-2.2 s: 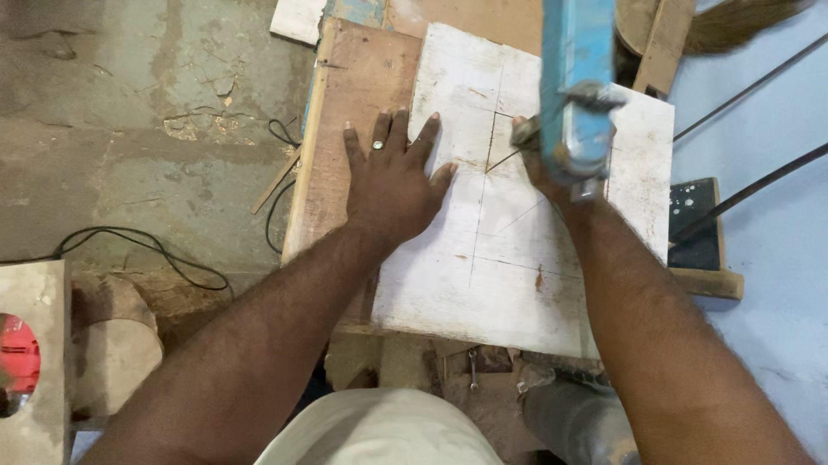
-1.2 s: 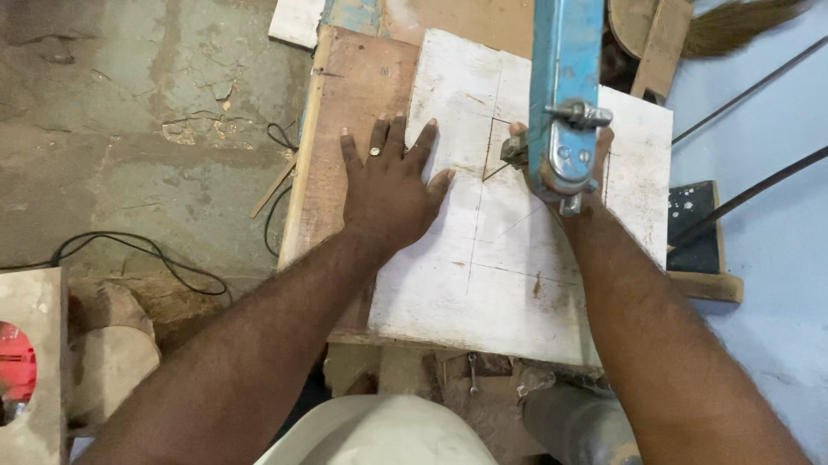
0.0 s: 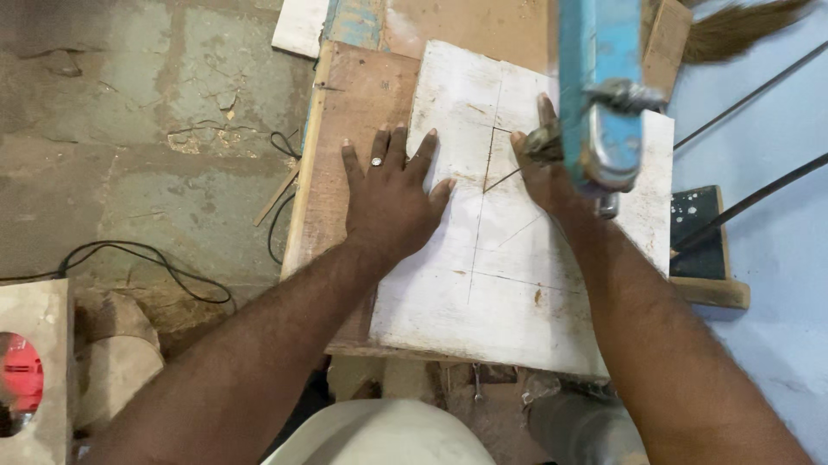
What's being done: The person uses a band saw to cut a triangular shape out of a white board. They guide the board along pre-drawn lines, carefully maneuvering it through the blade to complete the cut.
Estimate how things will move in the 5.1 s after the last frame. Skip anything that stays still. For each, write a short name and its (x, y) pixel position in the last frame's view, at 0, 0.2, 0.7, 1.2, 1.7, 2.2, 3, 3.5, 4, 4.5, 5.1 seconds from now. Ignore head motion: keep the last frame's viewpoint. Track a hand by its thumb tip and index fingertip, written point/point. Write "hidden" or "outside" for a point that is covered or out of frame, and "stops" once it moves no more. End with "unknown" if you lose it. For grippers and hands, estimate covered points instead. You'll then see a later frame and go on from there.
left hand: (447, 186)/(426, 136) (448, 185)/(428, 134) (465, 348)/(438, 243) (470, 363)/(445, 251) (474, 365)/(447, 249) (464, 308)/(426, 233) (438, 273)/(404, 216) (437, 270)/(404, 212) stops
right hand: (518, 138)/(567, 110) (516, 139)/(564, 104) (512, 137)/(552, 95) (511, 140)/(543, 99) (513, 131)/(566, 100) (561, 108)/(553, 93) (514, 131)/(548, 96) (503, 138)/(537, 96) (511, 122)/(542, 85) (516, 118)/(547, 96) (523, 118)/(549, 97)

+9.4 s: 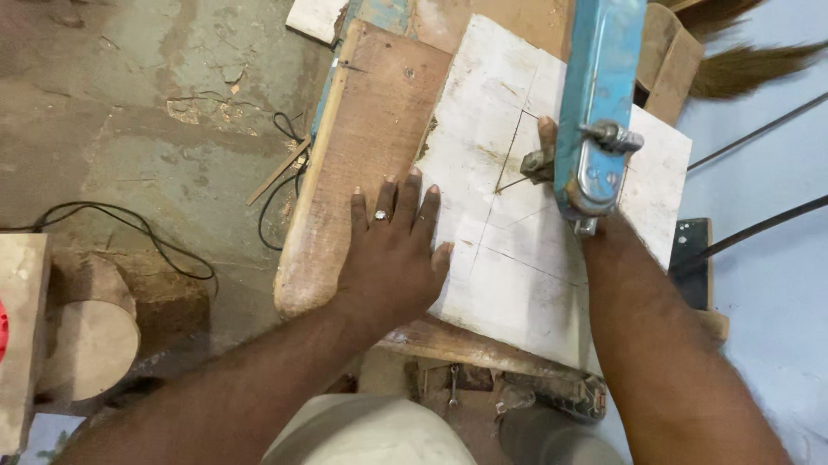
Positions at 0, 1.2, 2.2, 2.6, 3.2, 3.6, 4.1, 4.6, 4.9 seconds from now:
left hand: (444, 248)/(427, 190) (457, 189)/(446, 137) (471, 153)/(453, 100) (470, 151)/(452, 101) (469, 148)/(451, 95) stops
right hand: (543, 124)/(575, 94) (527, 189)/(559, 161) (523, 197)/(553, 167) (577, 231)/(612, 208) (611, 238)/(657, 235) (614, 233)/(661, 231) stops

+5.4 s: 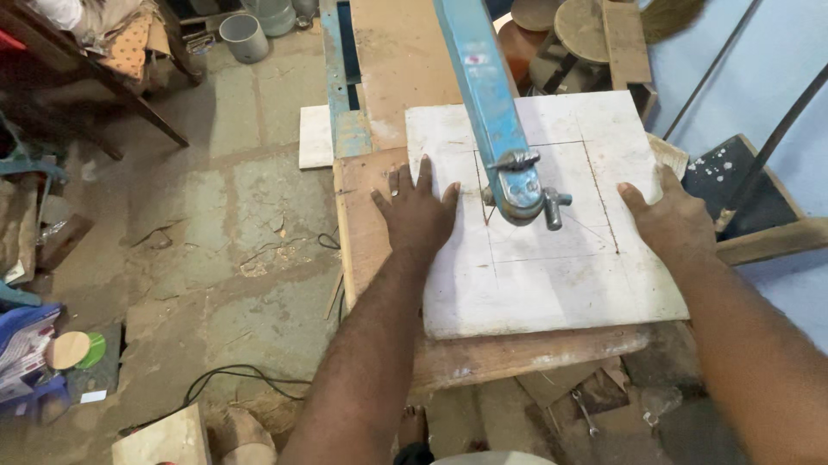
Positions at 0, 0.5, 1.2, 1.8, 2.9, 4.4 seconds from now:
right hand: (619, 188)/(664, 168) (621, 185)/(667, 165) (621, 185)/(666, 166) (621, 182)/(667, 163) (623, 178)/(671, 163) (628, 167)/(668, 155)

